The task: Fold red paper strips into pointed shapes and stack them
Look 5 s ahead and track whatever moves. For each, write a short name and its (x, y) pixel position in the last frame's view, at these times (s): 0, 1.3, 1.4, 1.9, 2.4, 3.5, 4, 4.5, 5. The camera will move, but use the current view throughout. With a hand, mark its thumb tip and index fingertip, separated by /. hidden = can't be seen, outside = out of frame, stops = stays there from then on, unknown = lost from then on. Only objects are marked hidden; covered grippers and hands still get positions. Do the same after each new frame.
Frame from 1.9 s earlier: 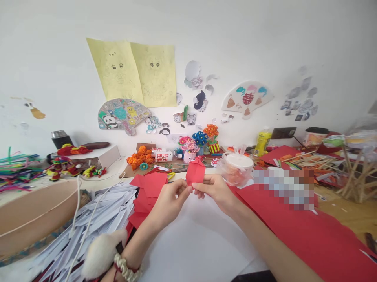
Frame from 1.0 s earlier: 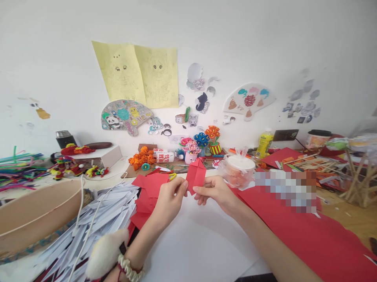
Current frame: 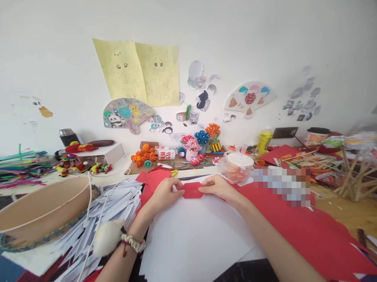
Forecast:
folded red paper strip: (192, 190) (196, 205) (196, 204) (197, 205) stops
left hand: (184, 190)/(183, 192) (189, 200)/(189, 202) (188, 200)/(190, 201) (188, 200)/(193, 202) (191, 201)/(191, 205) (182, 206)/(189, 208) (186, 203)/(193, 202) (183, 198)/(189, 202) (178, 199)/(187, 206)
right hand: (197, 190)/(201, 191) (202, 199)/(200, 199) (202, 199)/(201, 200) (207, 199)/(200, 203) (205, 198)/(203, 203) (205, 201)/(210, 215) (206, 200)/(205, 208) (210, 202)/(203, 205) (215, 203)/(203, 205)

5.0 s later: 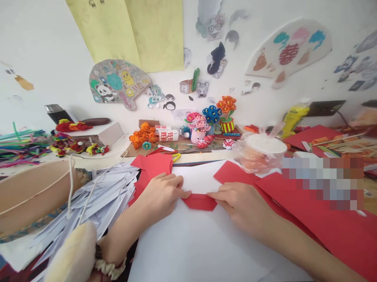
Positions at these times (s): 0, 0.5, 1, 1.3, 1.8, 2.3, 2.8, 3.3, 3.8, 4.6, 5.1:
folded red paper strip: (200, 202) (201, 202) (202, 203) (204, 203) (199, 174) (203, 188) (204, 203) (205, 203) (205, 205) stops
left hand: (177, 192)/(188, 199) (195, 195)/(192, 195) (199, 195)/(199, 200) (199, 194)/(200, 201) (194, 181)/(194, 185) (197, 186)/(192, 182) (197, 200)/(195, 200) (191, 198)/(197, 202) (200, 206)/(200, 201) (198, 204)/(197, 211) (198, 202)/(201, 208)
right hand: (223, 198)/(209, 199) (210, 195)/(206, 193) (206, 196)/(203, 200) (207, 195)/(209, 202) (206, 184)/(209, 163) (209, 195)/(208, 193) (209, 199)/(213, 202) (214, 194)/(211, 201) (216, 197)/(211, 203) (217, 204)/(213, 208) (216, 203)/(212, 206)

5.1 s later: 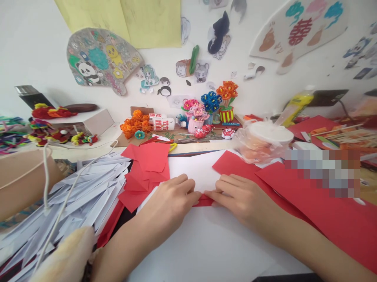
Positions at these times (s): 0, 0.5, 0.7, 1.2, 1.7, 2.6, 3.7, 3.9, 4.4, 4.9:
folded red paper strip: (203, 201) (204, 201) (200, 200) (201, 200) (202, 200) (206, 200) (204, 207) (204, 202) (198, 169) (198, 172)
left hand: (195, 195)/(198, 201) (195, 199)/(196, 201) (188, 193)/(191, 199) (187, 193)/(182, 206) (183, 194)/(185, 199) (195, 202)/(201, 197) (195, 211)/(186, 215) (189, 199)/(186, 211) (195, 167)/(192, 174) (193, 171)/(191, 179)
right hand: (215, 195)/(210, 198) (215, 192)/(210, 195) (214, 194)/(210, 195) (214, 192)/(212, 196) (215, 193)/(212, 197) (216, 193)/(212, 194) (224, 209)/(221, 216) (215, 201)/(216, 206) (201, 167)/(199, 170) (204, 171)/(199, 176)

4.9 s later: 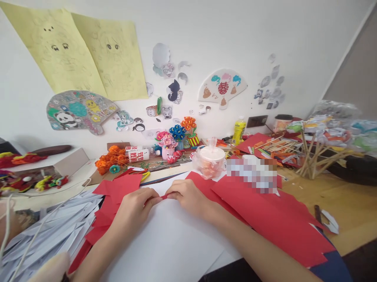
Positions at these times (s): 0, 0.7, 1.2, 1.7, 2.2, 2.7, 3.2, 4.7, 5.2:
folded red paper strip: (163, 197) (168, 202) (168, 200) (166, 201) (167, 202) (167, 202) (167, 201) (161, 186) (163, 188)
left hand: (157, 197)/(158, 204) (162, 203)/(164, 211) (161, 201)/(163, 207) (160, 203)/(162, 209) (160, 203)/(162, 209) (160, 203)/(162, 210) (160, 201)/(161, 209) (157, 194)/(160, 191) (160, 194)/(161, 199)
right hand: (169, 195)/(165, 200) (172, 200)/(168, 205) (269, 181)/(258, 172) unknown

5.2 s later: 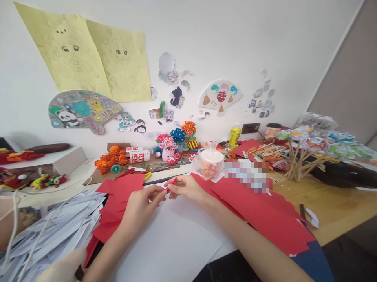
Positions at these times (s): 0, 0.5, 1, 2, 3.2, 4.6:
folded red paper strip: (168, 186) (168, 194) (166, 192) hidden (91, 208) (91, 208)
flat red paper rectangle: hidden hidden hidden hidden (151, 191) (161, 207)
left hand: (167, 191)/(166, 197) (169, 195)/(169, 203) (162, 194)/(160, 201) (99, 192)/(104, 195) (147, 202)/(151, 201) (155, 214)/(157, 217)
right hand: (167, 185)/(166, 189) (169, 183)/(173, 189) (172, 179)/(174, 188) (185, 183)/(181, 182) (181, 186)/(176, 187) (172, 199)/(164, 197)

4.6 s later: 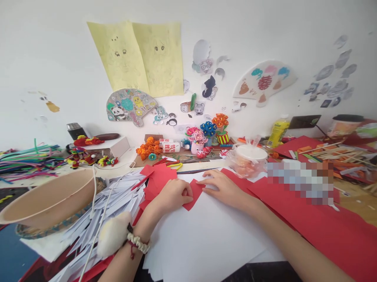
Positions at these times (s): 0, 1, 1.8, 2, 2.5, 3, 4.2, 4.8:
flat red paper rectangle: (193, 193) (192, 194) (198, 202) (205, 204) (196, 187) (199, 196) (211, 195) (217, 202)
left hand: (189, 199)/(190, 202) (179, 180)/(185, 180) (194, 190)/(187, 190) (201, 201)/(194, 199) (194, 184)/(191, 188) (166, 179)/(165, 189) (182, 194)/(183, 195) (190, 190)/(195, 193)
right hand: (204, 189)/(196, 185) (206, 187)/(200, 188) (205, 187)/(211, 197) (205, 187)/(213, 197) (206, 175)/(204, 184) (205, 181)/(204, 183) (204, 192)/(201, 184) (210, 199)/(209, 190)

